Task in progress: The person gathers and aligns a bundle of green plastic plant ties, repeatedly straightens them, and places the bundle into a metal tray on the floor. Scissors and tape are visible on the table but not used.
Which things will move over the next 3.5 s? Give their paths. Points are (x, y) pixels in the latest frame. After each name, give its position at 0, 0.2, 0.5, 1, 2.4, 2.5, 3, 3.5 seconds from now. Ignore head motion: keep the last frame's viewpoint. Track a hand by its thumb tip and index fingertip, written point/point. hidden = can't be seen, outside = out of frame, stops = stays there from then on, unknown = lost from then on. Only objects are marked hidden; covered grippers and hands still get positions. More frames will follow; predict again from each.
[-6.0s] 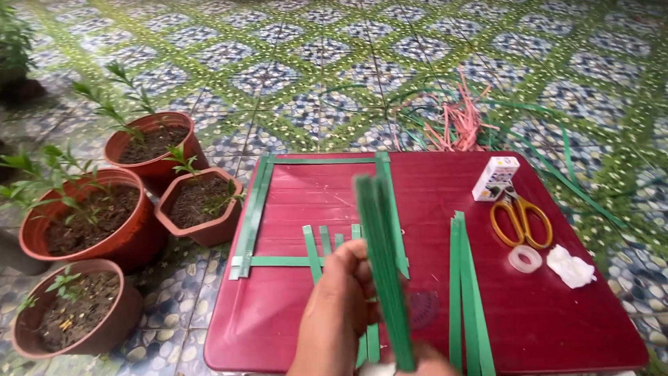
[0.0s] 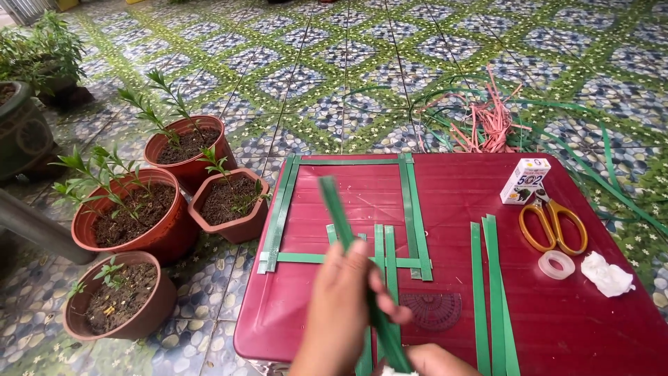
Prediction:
bundle of green plastic strips: (365, 280) (324, 291) (312, 285) (349, 291) (324, 288) (323, 289) (325, 281) (340, 287)
set of five loose green strips: (381, 272) (381, 272) (381, 272) (384, 287) hidden hidden hidden hidden
small bunch of green strips: (493, 298) (493, 298) (493, 298) (493, 298) (514, 305) (513, 301) (504, 296) (502, 297)
left hand: (365, 244)/(370, 260) (312, 231)/(316, 256) (328, 267)/(316, 277) (409, 322)/(350, 291) (338, 296)/(331, 292) (337, 294)/(330, 291) (332, 243)/(330, 265) (332, 234)/(339, 235)

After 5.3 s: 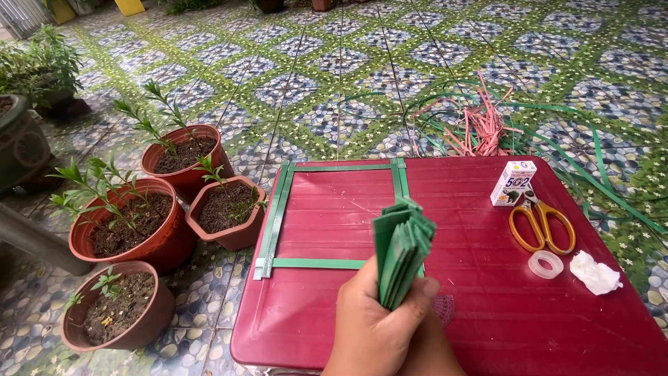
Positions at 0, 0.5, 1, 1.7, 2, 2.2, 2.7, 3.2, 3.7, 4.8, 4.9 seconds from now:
bundle of green plastic strips: (400, 261) (337, 243) outside outside outside outside outside outside outside outside outside
left hand: (436, 288)/(418, 280) (363, 310)/(342, 323) outside outside outside outside outside outside outside outside outside

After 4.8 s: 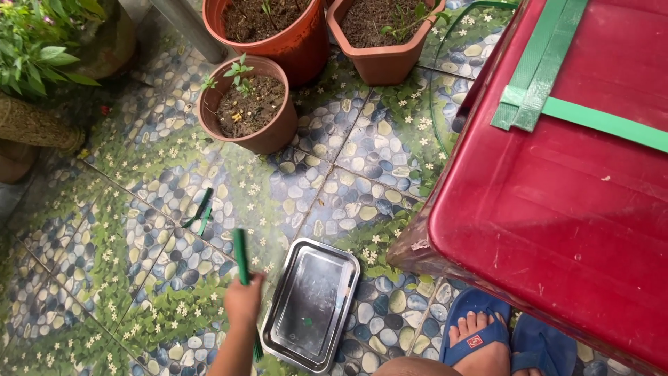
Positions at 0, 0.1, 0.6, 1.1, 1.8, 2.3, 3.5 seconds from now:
bundle of green plastic strips: (247, 292) (270, 302) (292, 317) (203, 279) (289, 285) (281, 285) (282, 287)
left hand: (264, 274)/(258, 283) (288, 295)/(283, 302) (308, 321)/(299, 326) (221, 258)/(213, 265) (296, 286)/(291, 282) (291, 295)/(273, 281) (292, 299)/(274, 284)
right hand: (450, 341)/(458, 325) (449, 337)/(457, 322) (446, 343)/(455, 322) (442, 361)/(450, 326) (444, 352)/(452, 326) (445, 341)/(455, 323) (447, 337)/(456, 321)

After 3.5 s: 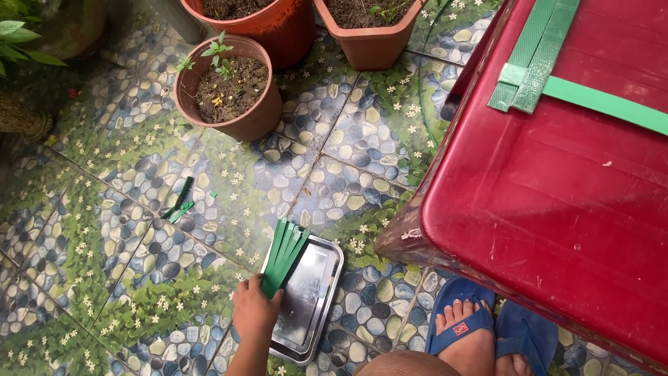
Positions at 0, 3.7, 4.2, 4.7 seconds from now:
bundle of green plastic strips: (271, 280) (616, 74) outside outside
rectangular metal tray: (299, 296) (568, 209) outside outside
small clear glue bottle: (330, 272) outside outside outside
left hand: (282, 292)/(262, 277) outside outside outside

